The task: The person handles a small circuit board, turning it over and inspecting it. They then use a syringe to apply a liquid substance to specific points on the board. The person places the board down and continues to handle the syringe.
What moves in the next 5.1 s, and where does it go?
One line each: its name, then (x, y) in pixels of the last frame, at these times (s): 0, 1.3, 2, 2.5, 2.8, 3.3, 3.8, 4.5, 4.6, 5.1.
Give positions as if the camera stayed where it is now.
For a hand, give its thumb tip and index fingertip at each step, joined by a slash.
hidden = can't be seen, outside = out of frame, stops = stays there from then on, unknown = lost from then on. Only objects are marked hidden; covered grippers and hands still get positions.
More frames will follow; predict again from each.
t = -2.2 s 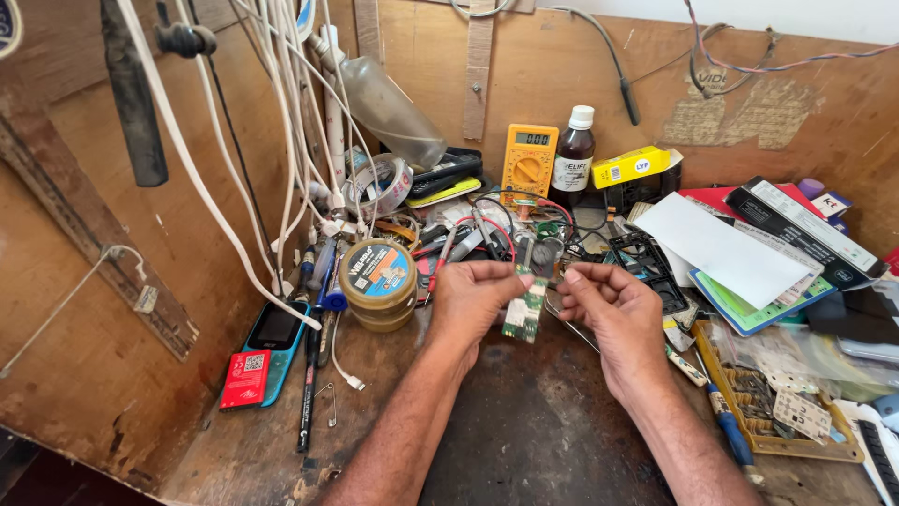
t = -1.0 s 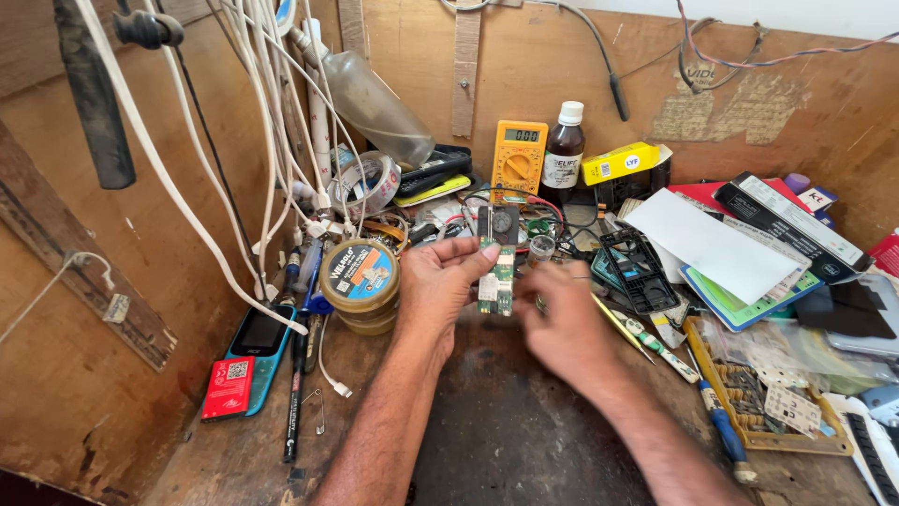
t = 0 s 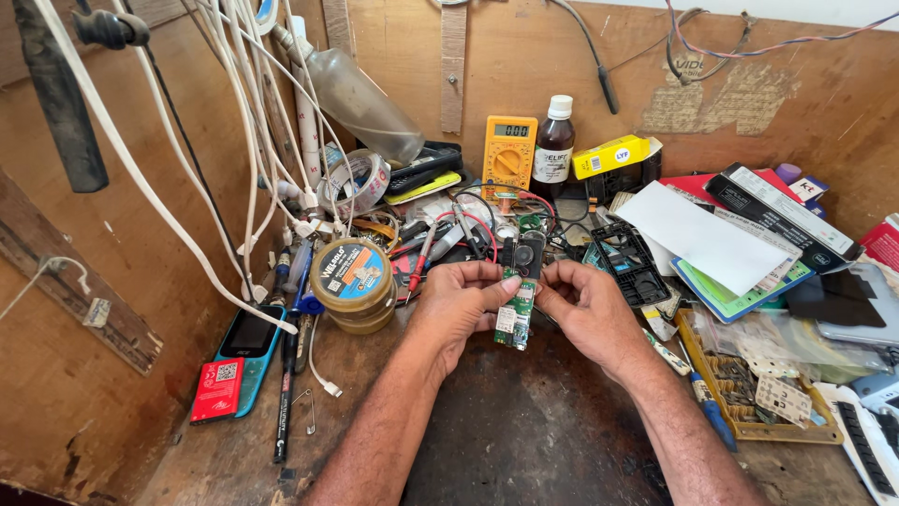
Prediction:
green phone circuit board: (518, 292) (515, 288) (512, 283) (523, 293) (523, 292) (521, 293) (516, 293) (524, 316) (521, 317) (534, 333)
left hand: (516, 283)/(512, 277) (507, 274)/(505, 272) (504, 276)/(513, 273) (515, 284)/(516, 279) (515, 282)/(516, 278) (516, 283)/(514, 276) (513, 284)/(512, 272) (525, 311)/(527, 293) (523, 311)/(523, 293) (532, 332)/(531, 311)
right hand: (534, 291)/(531, 293) (548, 271)/(549, 276) (540, 283)/(546, 283) (536, 286)/(536, 286) (537, 287)/(534, 286) (538, 284)/(538, 288) (550, 264)/(547, 276) (574, 257)/(555, 249) (568, 263)/(549, 251) (569, 266)/(561, 237)

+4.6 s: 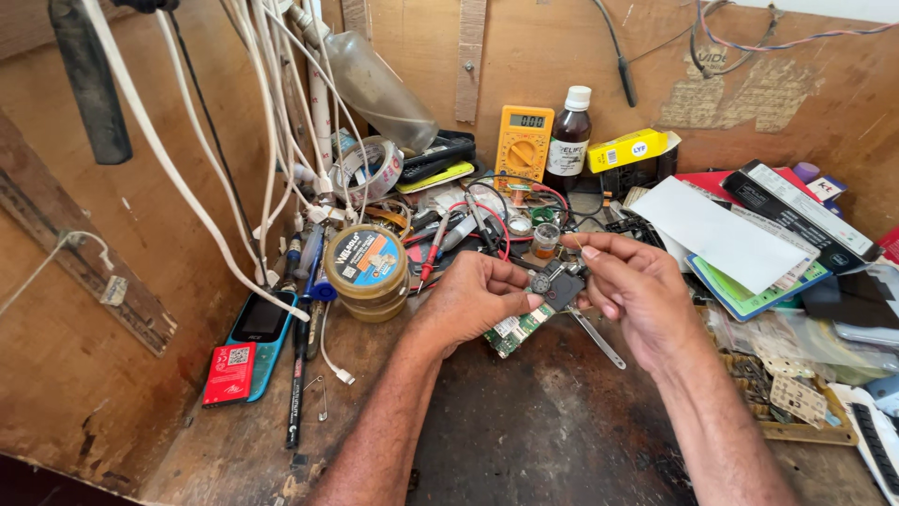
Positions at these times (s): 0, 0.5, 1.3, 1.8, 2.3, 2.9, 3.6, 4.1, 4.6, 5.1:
green phone circuit board: (535, 311) (547, 328) (525, 331) (512, 313) (518, 282) (532, 288) (553, 277) (537, 253) (525, 269) (525, 273)
left hand: (537, 305)/(537, 287) (546, 326)/(545, 306) (532, 315)/(527, 295) (524, 293)/(509, 278) (515, 271)/(502, 256) (530, 275)/(521, 260) (542, 271)/(523, 237) (539, 263)/(548, 248) (527, 265)/(538, 261) (528, 271)/(537, 269)
right hand: (586, 257)/(566, 244) (587, 260)/(578, 230) (543, 285)/(542, 233) (529, 294)/(534, 247) (540, 290)/(553, 258) (554, 269)/(549, 265) (573, 261)/(570, 262) (582, 240)/(563, 251) (554, 263)/(552, 256) (539, 274)/(545, 264)

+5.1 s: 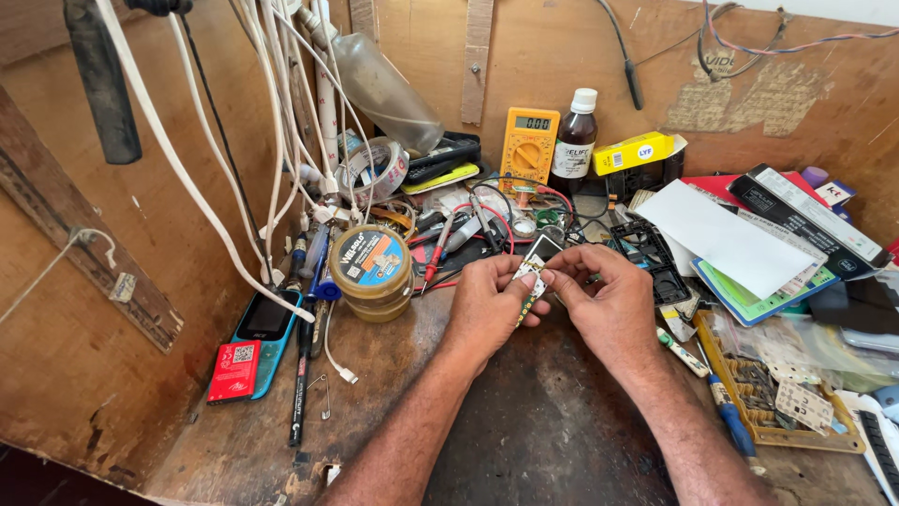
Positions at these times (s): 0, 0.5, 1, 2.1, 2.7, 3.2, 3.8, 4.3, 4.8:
green phone circuit board: (532, 275) (531, 272) (525, 267) (527, 266) (535, 259) (563, 265) (586, 265) stops
left hand: (536, 273)/(545, 272) (533, 272)/(543, 274) (527, 266)/(535, 268) (525, 259)/(536, 264) (515, 247)/(542, 251) (554, 286)/(559, 248) (541, 269)/(552, 251) (537, 273)/(546, 260) (537, 276)/(544, 261)
right hand: (547, 276)/(553, 266) (553, 272)/(556, 272) (541, 277)/(547, 276) (551, 273)/(551, 265) (572, 258)/(568, 257) (578, 250)/(573, 264) (599, 254)/(598, 259) (594, 249)/(597, 246) (591, 249)/(613, 227)

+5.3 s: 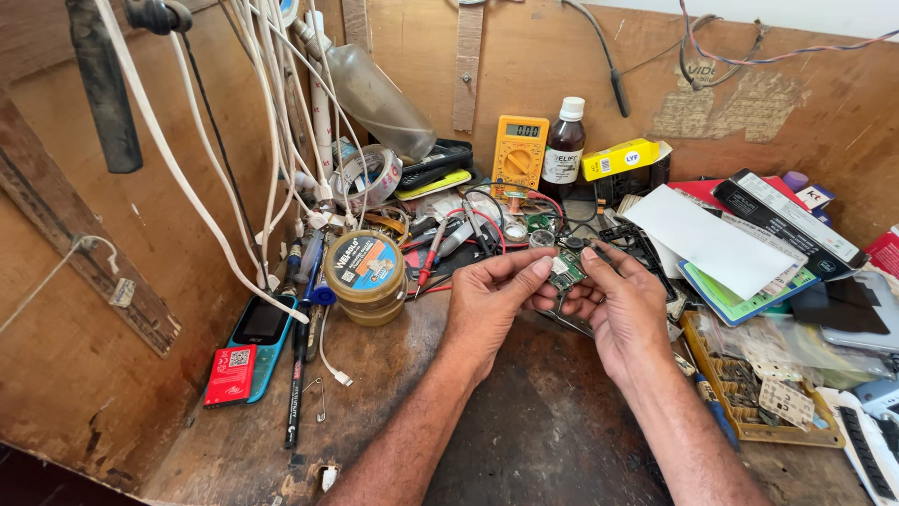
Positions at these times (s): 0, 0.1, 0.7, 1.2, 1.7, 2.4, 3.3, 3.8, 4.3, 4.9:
green phone circuit board: (569, 267) (568, 268) (574, 266) (550, 272) (505, 306) (507, 311) (523, 297) stops
small clear vial with orange contents: (541, 240) (541, 240) (541, 240) (541, 240) (541, 240) (541, 240) (541, 240) (537, 237) (532, 234) (514, 231)
left hand: (544, 265)/(552, 251) (545, 266)/(552, 251) (551, 283)/(532, 243) (536, 288)/(525, 250) (489, 320)/(473, 273) (495, 320)/(476, 269) (513, 277)/(505, 235) (554, 258)/(541, 226) (536, 247)/(525, 214) (523, 248)/(508, 217)
right hand: (589, 253)/(588, 245) (586, 256)/(579, 252) (579, 257)/(597, 229) (565, 261)/(584, 244) (547, 301)/(566, 298) (558, 307)/(568, 301) (557, 288)/(571, 287) (600, 264)/(608, 260) (640, 252)/(644, 250) (662, 274)/(664, 271)

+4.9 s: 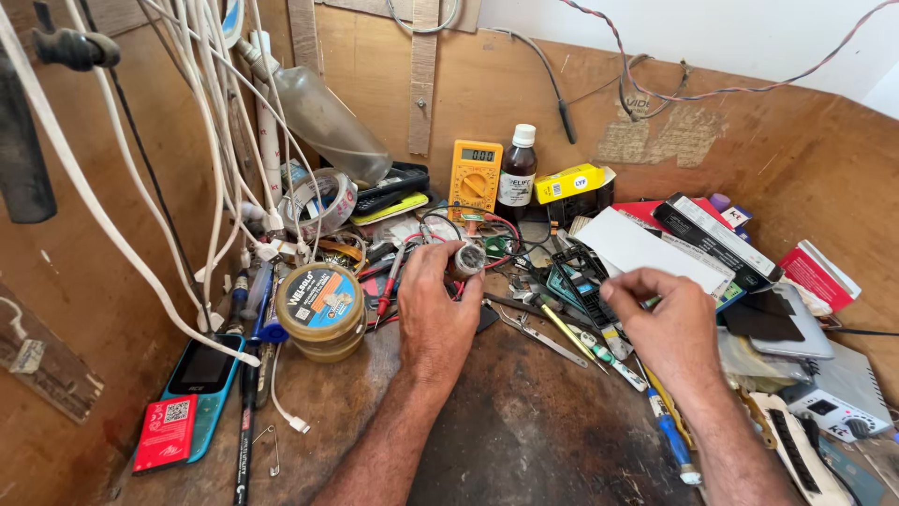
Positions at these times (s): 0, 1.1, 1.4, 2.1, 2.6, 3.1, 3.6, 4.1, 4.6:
small clear vial with orange contents: (466, 261) (485, 268) (484, 275) (511, 292) (527, 293) (530, 290) (541, 278) (533, 278) (521, 285)
stacked round flux jars with blue label: (322, 311) (322, 311) (322, 311) (322, 311) (321, 302) (367, 266) (481, 207) (483, 220) (475, 223)
left hand: (476, 276)/(460, 246) (457, 290)/(438, 220) (451, 273)/(433, 219) (422, 259)/(418, 208) (362, 341)/(304, 254) (399, 307)/(354, 206) (492, 244)/(484, 160) (494, 256)/(471, 166) (472, 238)/(445, 204)
right hand: (609, 295)/(610, 291) (489, 270)/(507, 256) (489, 280)/(505, 260) (492, 306)/(499, 288) (500, 306)/(507, 291) (501, 304)/(509, 292) (510, 295)/(517, 283) (511, 286)/(517, 274) (518, 285)/(525, 274)

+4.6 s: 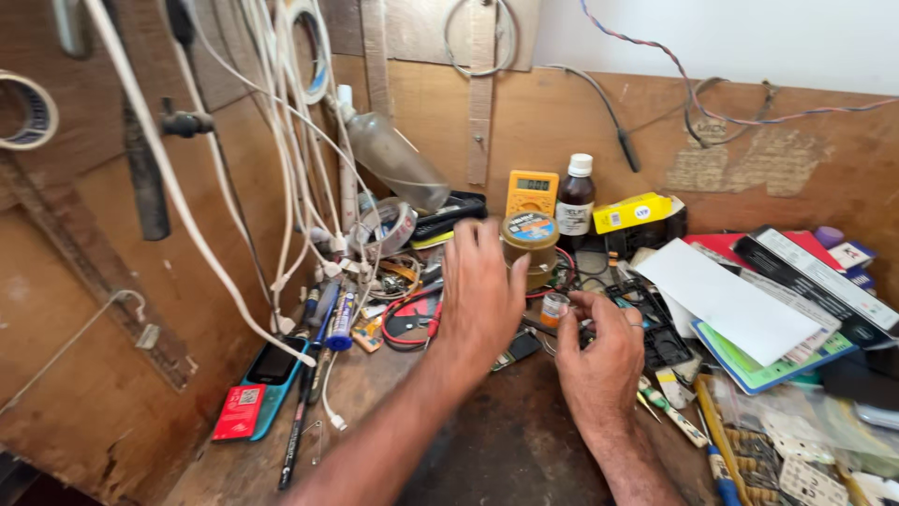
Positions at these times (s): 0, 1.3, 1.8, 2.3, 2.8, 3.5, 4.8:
blue and white glue tube: (341, 318) (466, 308) (524, 317) (535, 316) (524, 308) (520, 318) (537, 320)
left hand: (520, 263)/(495, 229) (461, 337)/(459, 314) (509, 306)/(508, 299) (503, 271)/(523, 270) (504, 271)/(506, 277) (494, 282)/(503, 285) (451, 332)/(461, 310)
right hand: (566, 311)/(574, 300) (558, 322)/(567, 311) (516, 331)/(521, 305) (554, 314)/(523, 324) (540, 317)/(521, 330) (539, 323)/(528, 349) (555, 313)/(538, 333)

